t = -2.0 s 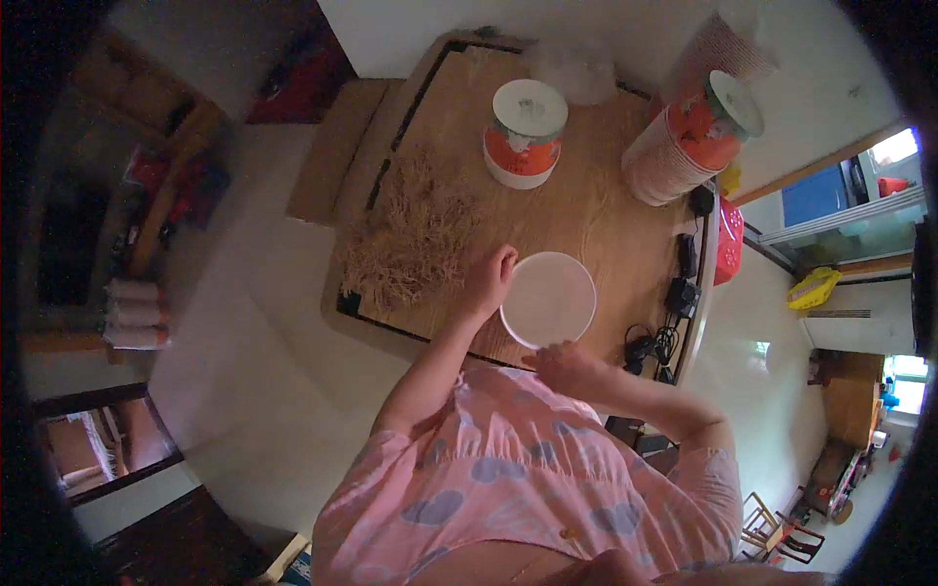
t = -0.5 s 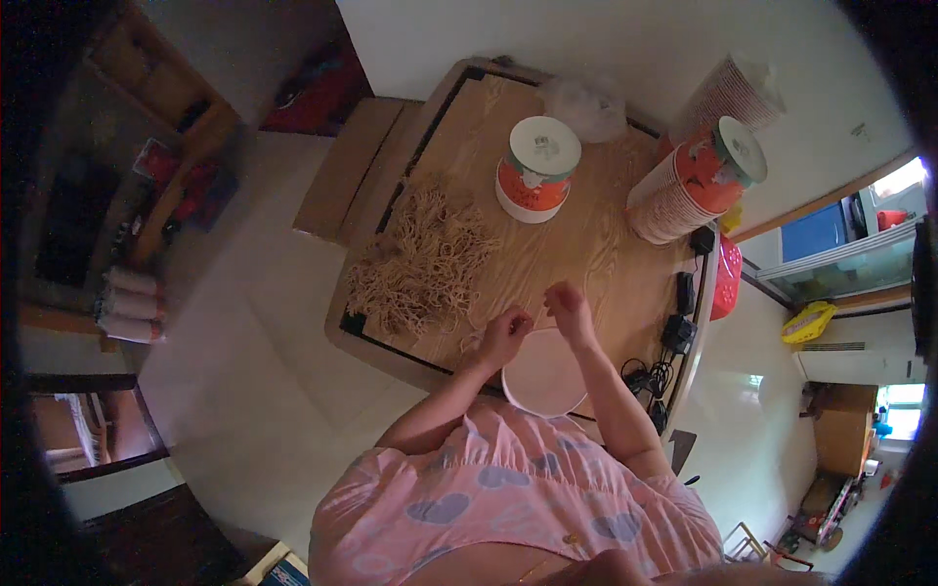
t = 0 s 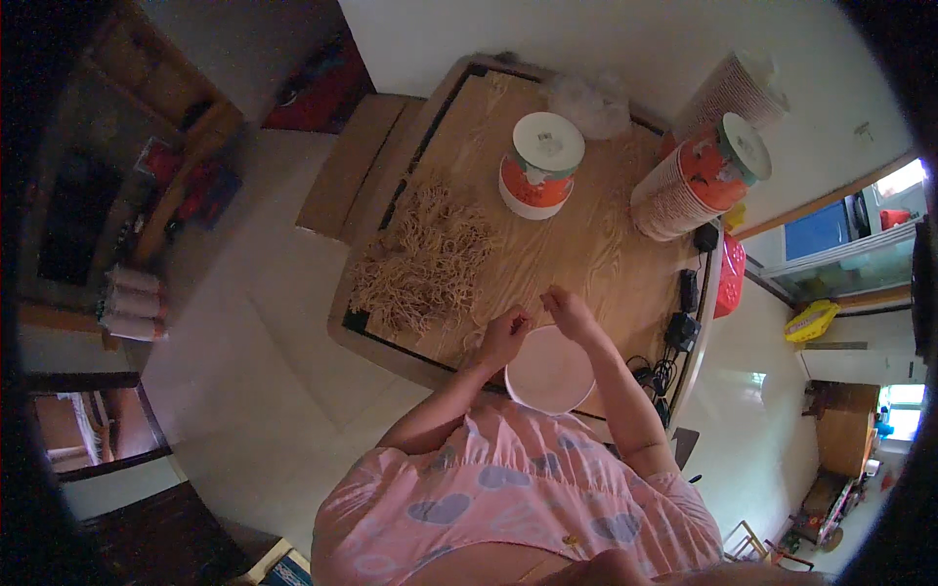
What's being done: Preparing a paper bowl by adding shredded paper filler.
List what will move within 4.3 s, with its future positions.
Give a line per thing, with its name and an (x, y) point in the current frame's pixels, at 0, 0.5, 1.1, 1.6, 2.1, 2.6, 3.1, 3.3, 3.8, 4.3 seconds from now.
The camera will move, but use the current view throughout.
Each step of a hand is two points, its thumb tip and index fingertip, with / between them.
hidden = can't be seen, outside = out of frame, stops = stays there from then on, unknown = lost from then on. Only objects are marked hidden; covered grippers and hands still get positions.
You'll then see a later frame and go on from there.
piece of tan paper twine: (538, 311) (535, 311) (527, 328) (528, 316) (529, 321) (525, 322) (526, 319) stops
left hand: (530, 322)/(528, 319) (531, 322)/(527, 320) (516, 340)/(512, 330) (523, 330)/(527, 324) (524, 319)/(528, 323) (517, 318)/(520, 321) (523, 321)/(520, 317) (519, 318)/(518, 313) stops
right hand: (542, 297)/(548, 301) (538, 302)/(545, 306) (542, 308)/(544, 310) (535, 313)/(536, 312) (537, 318)/(538, 316) (535, 326)/(532, 319) (536, 319)/(535, 315) stops

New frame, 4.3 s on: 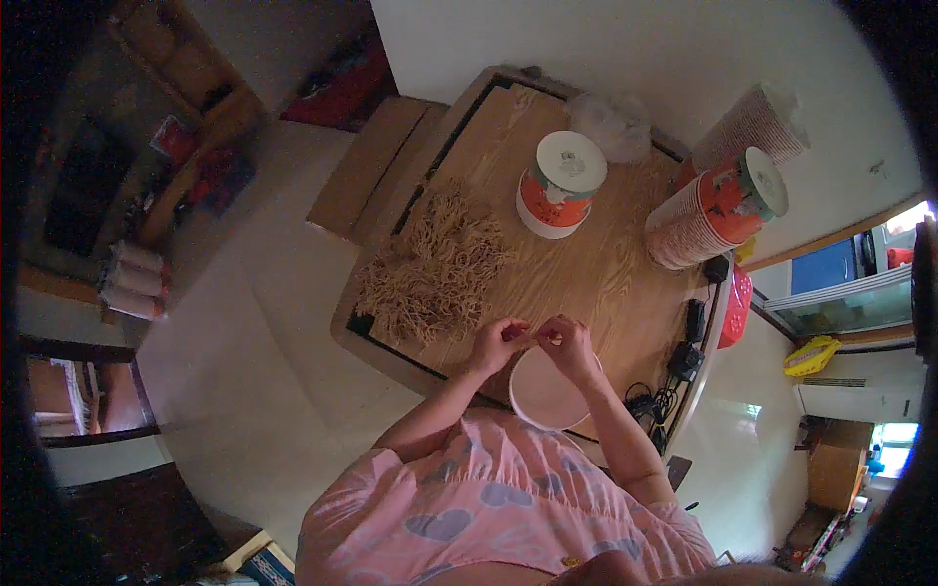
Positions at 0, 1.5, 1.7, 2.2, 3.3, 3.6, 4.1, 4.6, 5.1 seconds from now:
left hand: (526, 334)/(523, 327) (523, 346)/(523, 337) (531, 347)/(531, 338) (531, 348)/(529, 343) (524, 340)/(524, 331) (541, 381)/(552, 365) (654, 543)/(677, 530) (597, 506)/(632, 498) (536, 346)/(538, 325)

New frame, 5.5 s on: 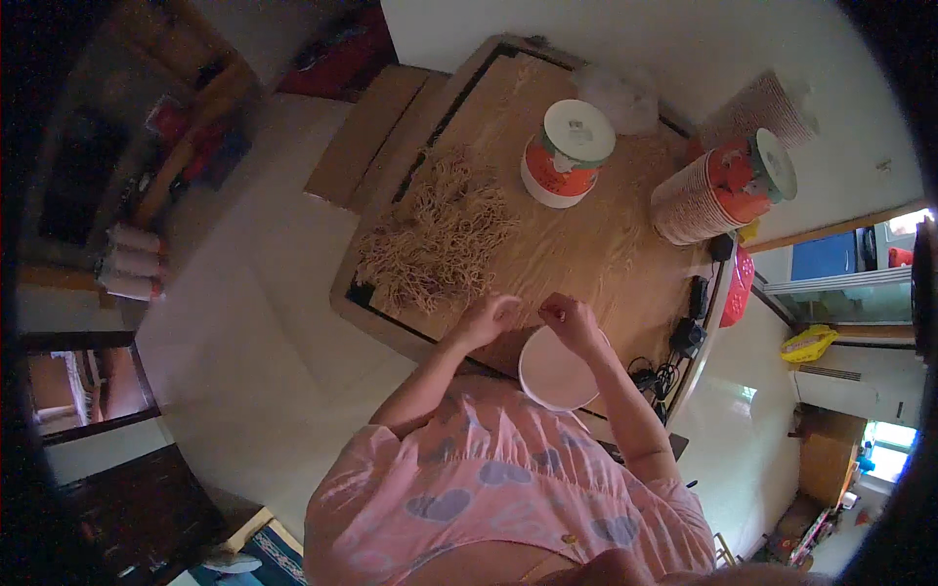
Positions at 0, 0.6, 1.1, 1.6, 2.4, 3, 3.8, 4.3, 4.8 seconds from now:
left hand: (513, 312)/(514, 304) (532, 307)/(535, 307) (529, 304)/(527, 307) (529, 304)/(527, 311) (528, 305)/(526, 310) (525, 299)/(528, 308) (528, 299)/(528, 303) (528, 300)/(524, 299) (525, 292)/(525, 298)

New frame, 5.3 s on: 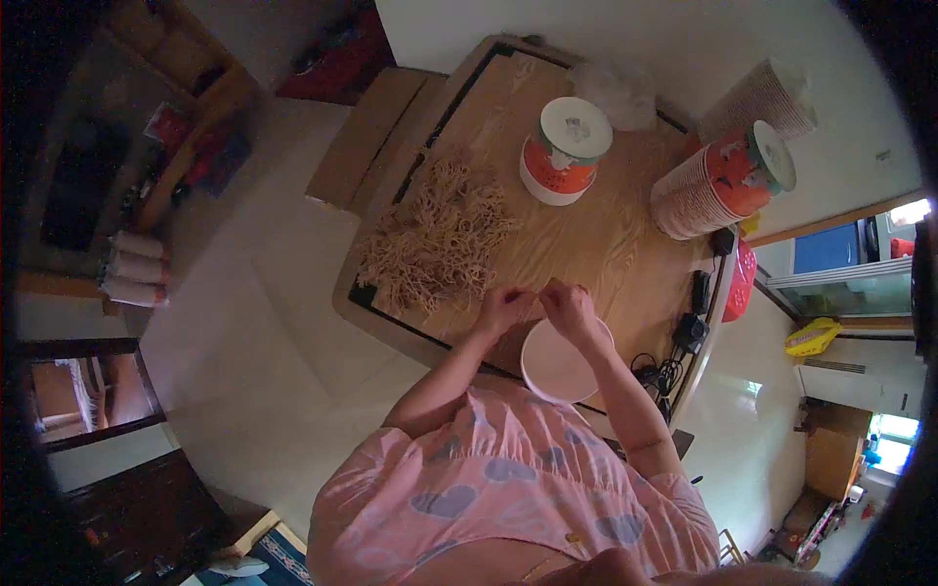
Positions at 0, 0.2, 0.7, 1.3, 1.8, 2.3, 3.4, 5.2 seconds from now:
orange paper bowl with white inside: (564, 360) (566, 360) (564, 359) (566, 354) (564, 351) (563, 352) (546, 361) (535, 355)
piece of tan paper twine: (538, 296) (538, 297) (540, 295) (554, 290) (552, 278) (552, 284) (554, 307) hidden
left hand: (530, 295)/(531, 298) (532, 294)/(530, 294) (535, 298)/(535, 293) (544, 282)/(543, 279) (547, 273)/(550, 270) (546, 274)/(546, 275) (547, 295)/(549, 294) unknown
right hand: (544, 298)/(549, 296) (547, 297)/(549, 295) (547, 294)/(551, 296) (560, 286)/(558, 290) (555, 281)/(554, 283) (556, 287)/(558, 289) (561, 320)/(562, 325) (562, 317)/(562, 318)

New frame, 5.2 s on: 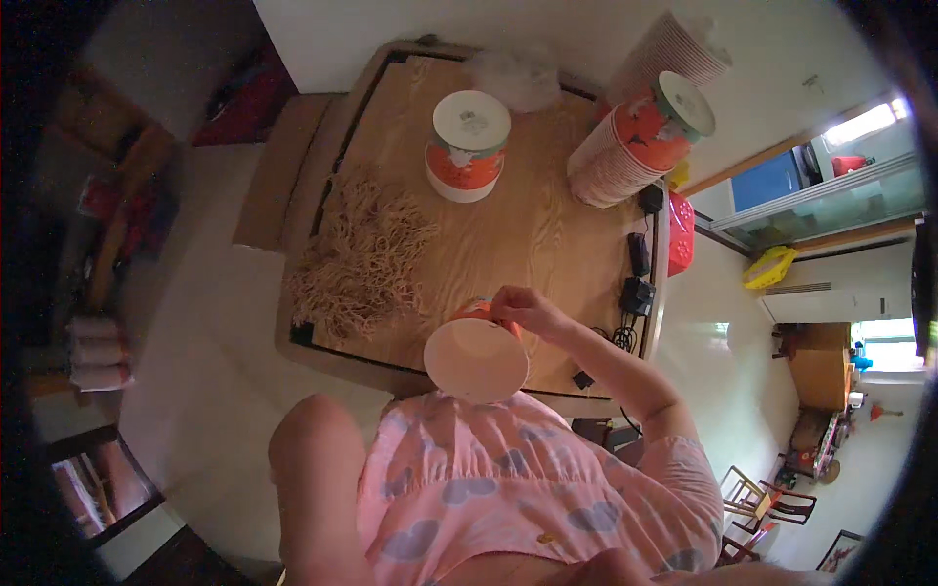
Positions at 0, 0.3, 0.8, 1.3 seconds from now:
orange paper bowl with white inside: (476, 357) (469, 360) (473, 351) (495, 357)

